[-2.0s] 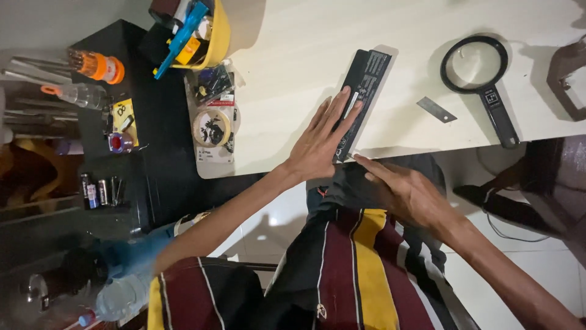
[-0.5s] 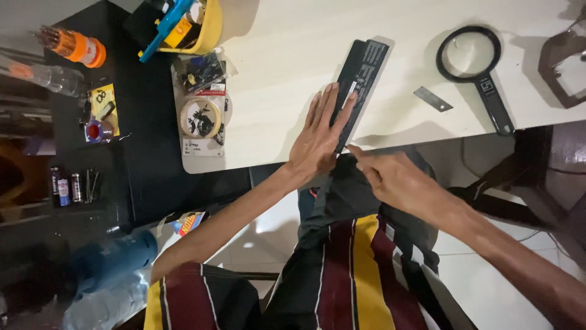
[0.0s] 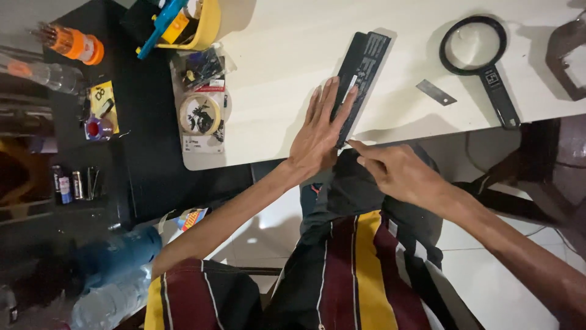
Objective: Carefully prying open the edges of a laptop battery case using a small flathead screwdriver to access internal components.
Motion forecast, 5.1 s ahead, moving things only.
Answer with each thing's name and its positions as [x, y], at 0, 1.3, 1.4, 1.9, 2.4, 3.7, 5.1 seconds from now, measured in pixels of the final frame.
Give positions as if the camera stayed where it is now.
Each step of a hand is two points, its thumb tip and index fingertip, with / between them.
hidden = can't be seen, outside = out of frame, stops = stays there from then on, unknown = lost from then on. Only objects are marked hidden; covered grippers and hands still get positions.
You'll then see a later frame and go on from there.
small flathead screwdriver: [363, 152] [373, 160] [373, 160] [373, 161] [374, 160] [380, 161] [367, 169]
left hand: [329, 134]/[356, 86] [339, 140]/[358, 88] [335, 140]/[360, 88] [332, 139]/[360, 86] [342, 145]/[358, 88] [332, 143]/[367, 85] [345, 142]/[351, 105]

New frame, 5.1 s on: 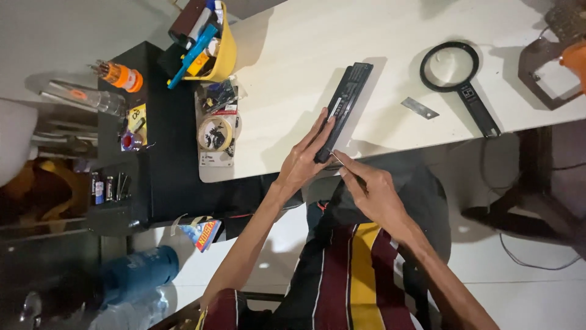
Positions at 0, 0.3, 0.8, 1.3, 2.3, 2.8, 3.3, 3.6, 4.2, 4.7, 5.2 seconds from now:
left hand: [337, 154]/[337, 118] [336, 153]/[334, 116] [338, 152]/[336, 117] [342, 154]/[336, 117] [343, 154]/[338, 119] [347, 159]/[341, 120] stops
right hand: [343, 174]/[336, 152] [345, 178]/[337, 155] [347, 177]/[337, 156] [349, 175]/[339, 154] [347, 175]/[339, 158] [348, 174]/[341, 161] [353, 175]/[345, 161] [354, 175]/[347, 164] [355, 175]/[348, 161] [351, 176]/[348, 165] [353, 176]/[347, 171]

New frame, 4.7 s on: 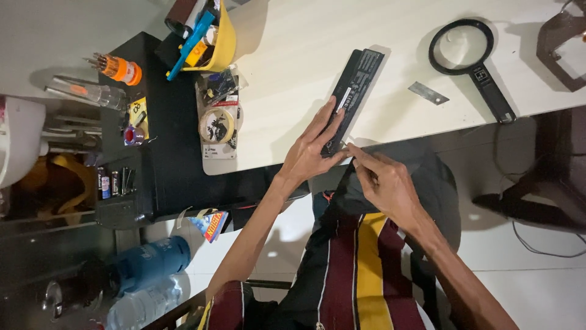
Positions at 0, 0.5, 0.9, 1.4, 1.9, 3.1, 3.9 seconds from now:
small flathead screwdriver: [363, 164] [362, 164] [361, 160] [360, 160] [357, 154] [356, 153] [362, 154]
left hand: [349, 148]/[346, 110] [351, 149]/[346, 111] [352, 151]/[345, 110] [342, 107]/[353, 84] [345, 106]/[353, 72] stops
right hand: [355, 166]/[352, 155] [357, 166]/[351, 161] [353, 165]/[342, 154] [351, 162]/[341, 148] [353, 166]/[347, 145] [374, 174]/[346, 137] [359, 160]/[356, 165]

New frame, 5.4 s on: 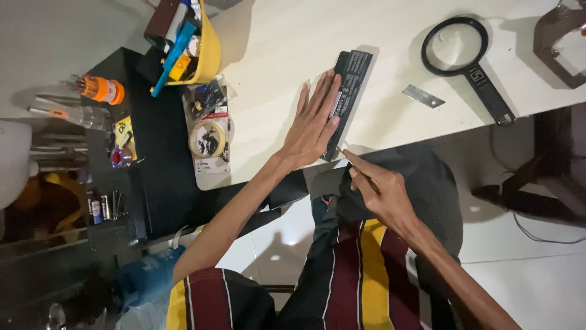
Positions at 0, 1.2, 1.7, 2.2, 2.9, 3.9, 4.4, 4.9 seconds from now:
small flathead screwdriver: [360, 170] [366, 159] [365, 159] [364, 159] [362, 156] [357, 172] [369, 164] [367, 161]
right hand: [354, 175]/[346, 154] [361, 164]/[350, 140] [358, 162]/[348, 140] [360, 162]/[351, 141] [356, 164]/[346, 150] [351, 181]/[345, 156] [362, 163]/[354, 143] [361, 161]/[351, 137]

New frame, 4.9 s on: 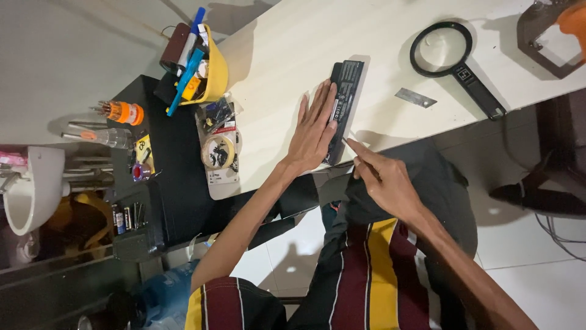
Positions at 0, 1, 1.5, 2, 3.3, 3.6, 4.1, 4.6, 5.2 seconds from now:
black laptop battery: [338, 111] [339, 111] [338, 111] [339, 112] [336, 113] [328, 109] [322, 108] [325, 110] [331, 112]
small flathead screwdriver: [365, 162] [365, 161] [362, 160] [362, 162] [357, 157] [359, 137] [355, 137] [390, 170] [395, 163]
left hand: [336, 119]/[336, 85] [336, 119]/[337, 86] [336, 119]/[337, 86] [337, 119]/[336, 86] [334, 119]/[334, 86] [330, 117]/[323, 82] [326, 117]/[328, 82] [293, 100]/[298, 73] [351, 174]/[341, 105]
right hand: [360, 163]/[349, 141] [363, 163]/[352, 142] [360, 165]/[350, 143] [358, 168]/[349, 145] [357, 174]/[348, 145] [370, 151]/[359, 136] [364, 148]/[359, 139] [393, 178]/[401, 177] [394, 172]/[387, 154]

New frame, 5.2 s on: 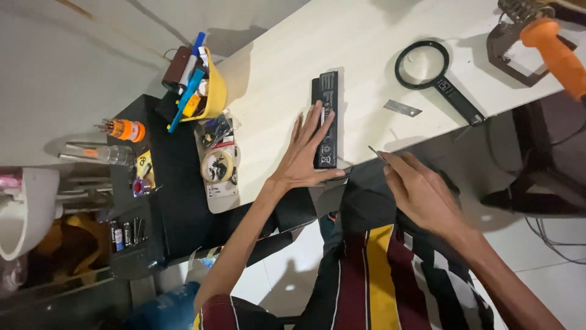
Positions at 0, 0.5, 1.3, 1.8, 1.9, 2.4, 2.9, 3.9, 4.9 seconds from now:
black laptop battery: [325, 120] [325, 117] [318, 133] stops
small flathead screwdriver: [387, 164] [365, 159] [349, 172] [346, 171] [346, 170] [346, 170] [346, 170] [342, 158] [339, 161]
left hand: [347, 177]/[335, 113] [324, 123]/[325, 102] [334, 108]/[331, 82] [332, 105]/[331, 81] [331, 106]/[330, 82] [332, 105]/[331, 82] [331, 105]/[331, 83] [333, 103]/[327, 77] [332, 103]/[326, 77]
right hand: [387, 172]/[380, 156] [359, 164]/[351, 144] [345, 176]/[337, 157] [344, 173]/[335, 154] [342, 173]/[333, 155] [342, 172]/[334, 154] [342, 173]/[333, 155] [354, 169]/[346, 154] [351, 175]/[343, 156]

